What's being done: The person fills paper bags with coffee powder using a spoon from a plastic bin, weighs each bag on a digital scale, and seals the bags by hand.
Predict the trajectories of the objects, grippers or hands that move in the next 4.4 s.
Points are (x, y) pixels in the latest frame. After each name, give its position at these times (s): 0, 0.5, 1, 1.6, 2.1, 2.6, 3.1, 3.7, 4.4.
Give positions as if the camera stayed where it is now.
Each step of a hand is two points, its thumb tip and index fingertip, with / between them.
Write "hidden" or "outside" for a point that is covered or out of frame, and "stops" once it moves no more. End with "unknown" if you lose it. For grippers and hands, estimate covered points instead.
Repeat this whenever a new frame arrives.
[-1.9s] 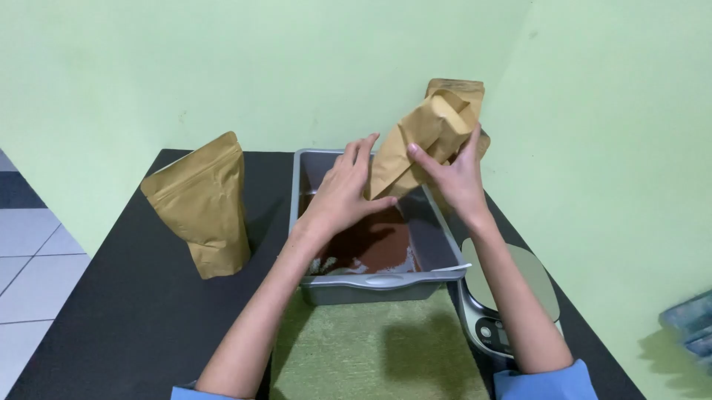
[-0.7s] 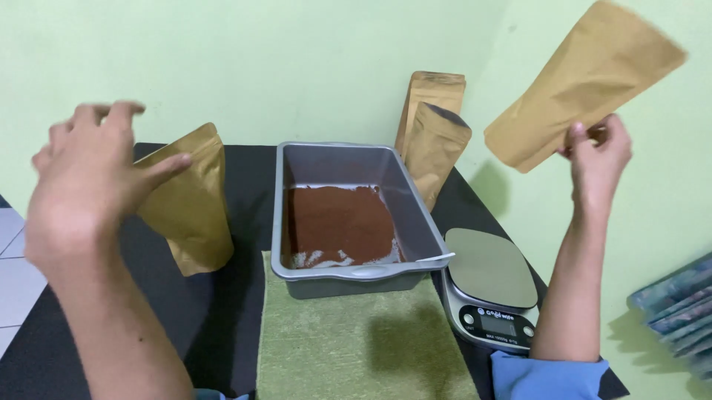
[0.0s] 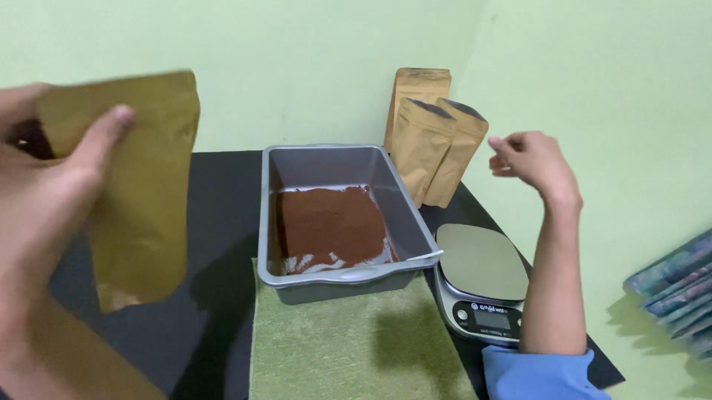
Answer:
kraft paper pouch: (136, 187) (393, 307) (377, 301) (376, 305) (375, 312) (372, 315) (370, 331) (393, 257) (359, 140)
left hand: (125, 104)/(101, 114) (409, 234)/(404, 241) (396, 266)/(386, 259) (386, 247)/(358, 270) (386, 258)/(381, 270) (380, 261)/(353, 265) (365, 289)/(348, 287) (379, 149)/(391, 171) (360, 89)/(346, 71)
right hand: (491, 138)/(492, 158) (453, 270)/(435, 220) (421, 286)/(402, 212) (437, 323)/(401, 244) (418, 265)/(404, 268) (401, 289)/(413, 282) (429, 278)/(420, 306) (437, 201)/(446, 213) (373, 185)/(423, 127)

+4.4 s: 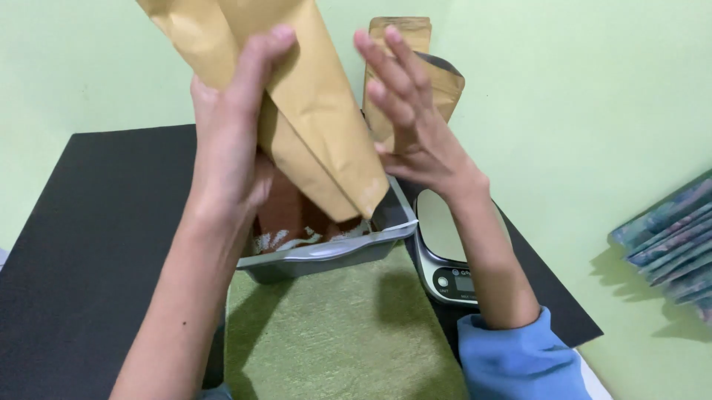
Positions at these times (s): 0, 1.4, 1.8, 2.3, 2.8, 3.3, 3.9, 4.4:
kraft paper pouch: (291, 100) (403, 106) (384, 112) (354, 128) (389, 114) (356, 125) (352, 112) (388, 110)
left hand: (284, 35)/(279, 17) (268, 89)/(230, 71) (212, 96)/(235, 87) (218, 102)/(244, 92) (219, 101)/(246, 93) stops
right hand: (333, 151)/(372, 81) (456, 120)/(451, 52) (436, 124)/(425, 56) (415, 133)/(398, 59) (436, 120)/(424, 54) (414, 128)/(395, 55) (402, 124)/(396, 47) (433, 116)/(418, 46)

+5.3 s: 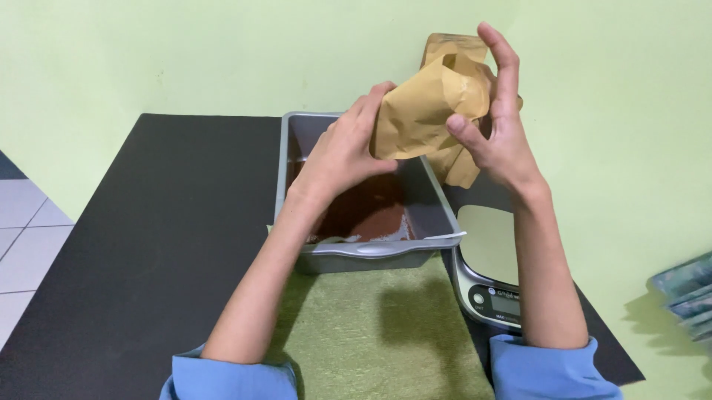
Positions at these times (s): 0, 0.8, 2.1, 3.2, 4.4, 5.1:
kraft paper pouch: (428, 109) (408, 106) (433, 108) (473, 94) (421, 121) (541, 141)
left hand: (398, 167)/(393, 89) (411, 172)/(389, 85) (377, 130)/(374, 97) (398, 175)/(374, 74) (368, 108)/(432, 92) (317, 51)/(306, 79)
right hand: (448, 117)/(486, 28) (401, 126)/(425, 59) (433, 90)/(462, 77) (422, 101)/(478, 59) (452, 124)/(454, 134) (546, 174)/(547, 182)

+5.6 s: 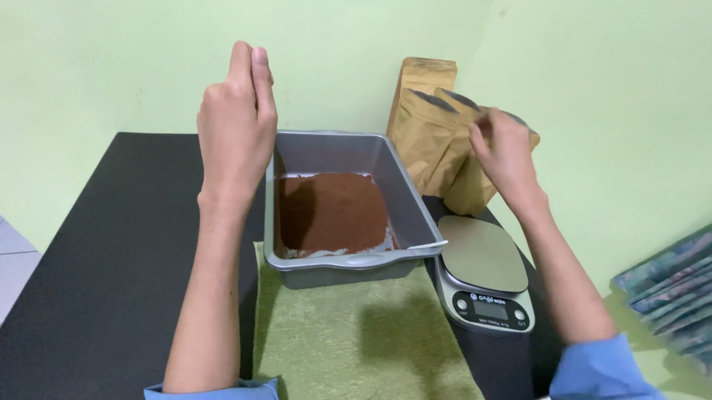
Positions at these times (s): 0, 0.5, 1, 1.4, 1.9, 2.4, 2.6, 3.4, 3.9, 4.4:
kraft paper pouch: (423, 138) (431, 99) (336, 86) (340, 108) (368, 103) (354, 99) (340, 79) (388, 105) (349, 110) (351, 136)
left hand: (260, 58)/(262, 86) (336, 122)/(275, 43) (363, 121)/(288, 31) (286, 64)/(338, 65) (374, 123)/(350, 81) (334, 125)/(329, 78) (368, 135)/(302, 63) (340, 175)/(333, 86) (377, 166)/(341, 62) (342, 164)/(369, 113)
right hand: (473, 126)/(478, 131) (442, 63)/(456, 55) (394, 49)/outside (378, 127)/(385, 154) (422, 93)/(402, 95) (392, 126)/(380, 111) (384, 143)/(378, 101) (450, 92)/(453, 118) (393, 111)/(392, 121) (412, 115)/(413, 116)

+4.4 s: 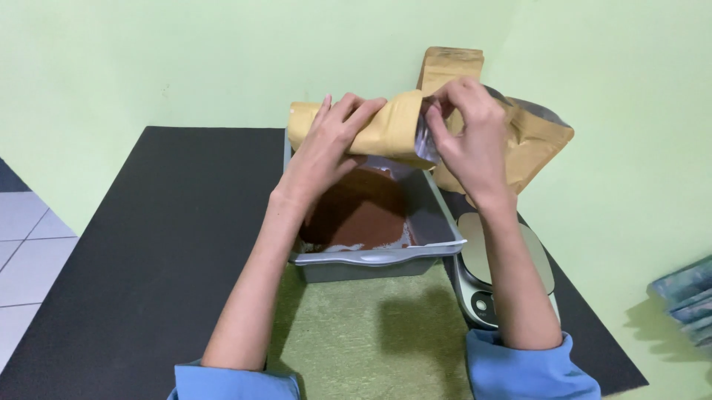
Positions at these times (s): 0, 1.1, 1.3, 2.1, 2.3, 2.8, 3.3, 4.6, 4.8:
kraft paper pouch: (367, 128) (319, 87) (320, 89) (291, 80) (294, 80) (300, 82) (298, 83) (275, 70) (277, 69)
white plastic spoon: (441, 243) (441, 243) (417, 244) (336, 197) (356, 171) (378, 192) (376, 218) (370, 216) (334, 233)
left hand: (358, 156)/(387, 104) (354, 103)/(274, 51) (353, 106)/(274, 55) (329, 94)/(239, 61) (331, 96)/(243, 61) (335, 99)/(250, 60) (337, 99)/(246, 63) (319, 79)/(217, 48) (321, 81)/(222, 49)
right hand: (432, 105)/(433, 107) (430, 233)/(441, 238) (441, 239)/(449, 249) (359, 194)/(349, 192) (374, 172)/(374, 169) (394, 191)/(403, 197) (421, 200)/(401, 202) (406, 193)/(405, 204) (351, 221)/(353, 221)

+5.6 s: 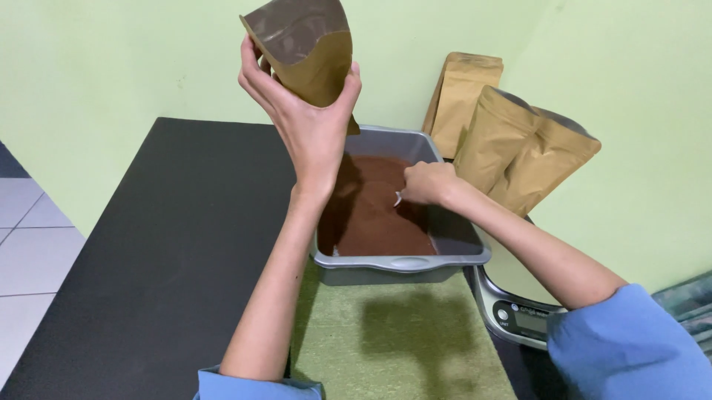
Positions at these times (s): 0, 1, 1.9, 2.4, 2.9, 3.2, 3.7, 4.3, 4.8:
kraft paper pouch: (306, 58) (343, 72) (321, 58) (323, 53) (325, 53) (323, 53) stops
white plastic spoon: (398, 199) (380, 194) (364, 219) (363, 194) (363, 174) (380, 199) (363, 191) (378, 163) (368, 183)
left hand: (355, 67)/(250, 37) (382, 92)/(292, 45) (367, 71)/(268, 35) (371, 70)/(267, 28) (372, 71)/(271, 29) (368, 69)/(267, 29) stops
right hand: (398, 192)/(412, 185) (411, 197)/(392, 179) (386, 214)/(386, 212) (402, 171)/(408, 168) (382, 178)/(383, 177) (415, 187)/(404, 189) (390, 187)/(376, 180) (399, 170)/(402, 167) (404, 186)/(392, 181)

